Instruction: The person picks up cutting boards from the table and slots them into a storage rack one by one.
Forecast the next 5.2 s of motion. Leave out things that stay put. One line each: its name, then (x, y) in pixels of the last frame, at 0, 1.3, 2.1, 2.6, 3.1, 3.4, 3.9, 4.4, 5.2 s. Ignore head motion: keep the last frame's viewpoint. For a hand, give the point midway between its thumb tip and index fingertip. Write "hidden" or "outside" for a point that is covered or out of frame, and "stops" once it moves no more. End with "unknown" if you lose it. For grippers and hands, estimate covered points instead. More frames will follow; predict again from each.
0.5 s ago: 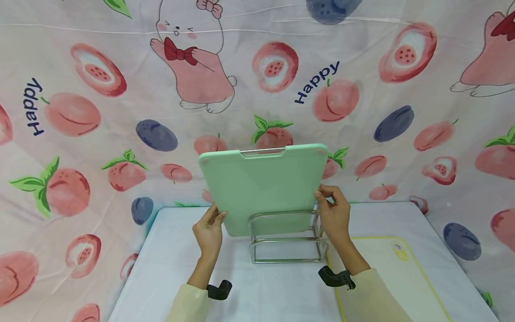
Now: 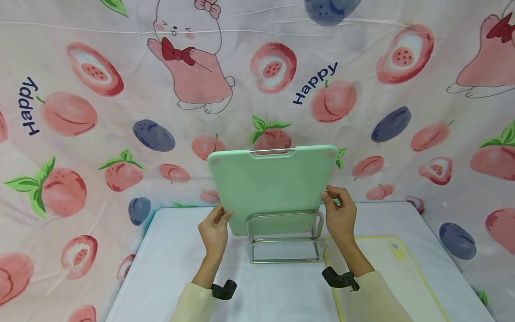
green cutting board: (274, 189) (288, 189) (289, 185) (288, 182) stops
left hand: (230, 206) (244, 204) (245, 201) (246, 199) (246, 196) (246, 195) (246, 195) (246, 195) (287, 249)
right hand: (325, 191) (339, 189) (339, 185) (337, 181) (335, 178) (334, 177) (333, 176) (334, 176) (368, 225)

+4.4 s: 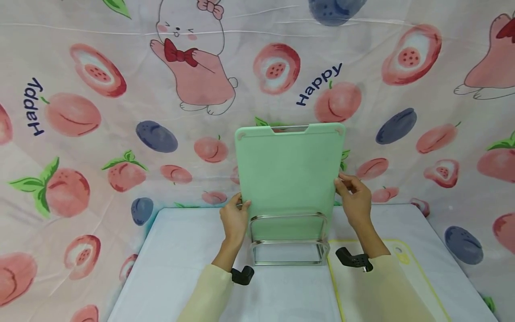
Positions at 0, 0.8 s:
left hand: (249, 196) (290, 251)
right hand: (337, 178) (372, 229)

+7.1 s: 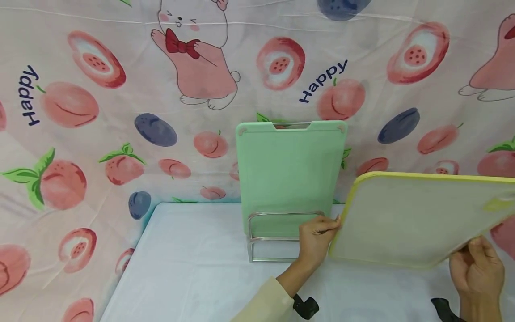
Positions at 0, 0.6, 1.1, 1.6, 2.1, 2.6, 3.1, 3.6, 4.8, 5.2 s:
white cutting board with yellow rim: (418, 218) (409, 212) (399, 211) (387, 210) (371, 207) (357, 206) (337, 205) (325, 204) (301, 203) (293, 201)
left hand: (342, 223) (332, 219) (324, 218) (316, 216) (306, 216) (294, 215) (280, 215) (270, 214) (248, 209) (240, 209)
right hand: (471, 235) (458, 229) (444, 228) (430, 223) (419, 221) (406, 219) (389, 216) (378, 216) (354, 212) (345, 211)

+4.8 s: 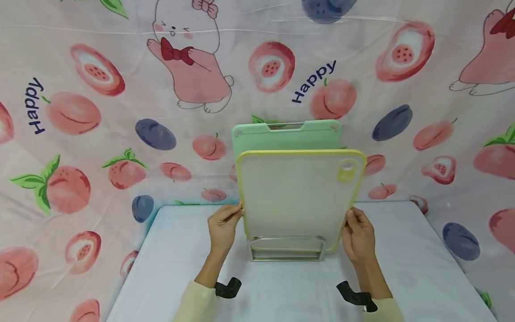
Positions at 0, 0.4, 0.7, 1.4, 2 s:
white cutting board with yellow rim: (297, 201) (289, 200) stops
right hand: (349, 209) (340, 208) (337, 208) (337, 205) (339, 202)

